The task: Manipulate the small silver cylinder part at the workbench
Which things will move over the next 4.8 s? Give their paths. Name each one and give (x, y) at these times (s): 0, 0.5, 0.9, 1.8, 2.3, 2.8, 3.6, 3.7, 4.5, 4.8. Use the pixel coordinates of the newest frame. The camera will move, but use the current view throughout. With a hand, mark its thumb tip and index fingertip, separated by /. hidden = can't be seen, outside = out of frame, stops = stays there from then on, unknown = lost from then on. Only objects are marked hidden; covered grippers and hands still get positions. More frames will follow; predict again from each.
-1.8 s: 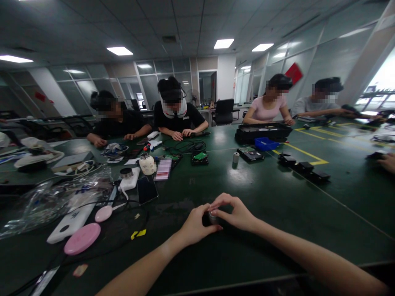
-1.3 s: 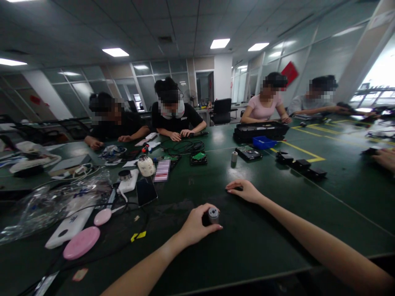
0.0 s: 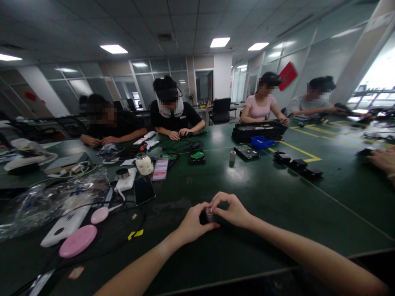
right hand: (211, 210)/(211, 211) (213, 211)/(208, 202) (217, 192)/(217, 188) (213, 207)/(214, 206) (212, 209)/(212, 211) (213, 206)/(212, 198) (221, 189)/(221, 187) (226, 187)/(226, 186) (215, 204)/(215, 202) (211, 210)/(211, 209)

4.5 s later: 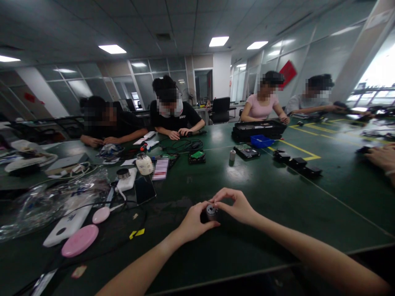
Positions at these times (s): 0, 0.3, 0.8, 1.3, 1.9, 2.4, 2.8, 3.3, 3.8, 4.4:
right hand: (215, 203)/(215, 201) (212, 209)/(211, 208) (214, 209)/(209, 199) (225, 186)/(225, 183) (225, 189)/(225, 186) (213, 205)/(213, 206) (211, 208)/(211, 207) (225, 198)/(227, 212) (222, 204)/(227, 216) (213, 211)/(208, 208)

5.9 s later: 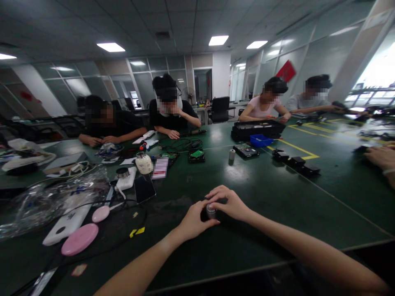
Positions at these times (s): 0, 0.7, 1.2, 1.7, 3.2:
right hand: (209, 207)/(208, 205) (214, 201)/(210, 197) (218, 191)/(216, 186) (225, 187)/(224, 184) (211, 208)/(209, 206)

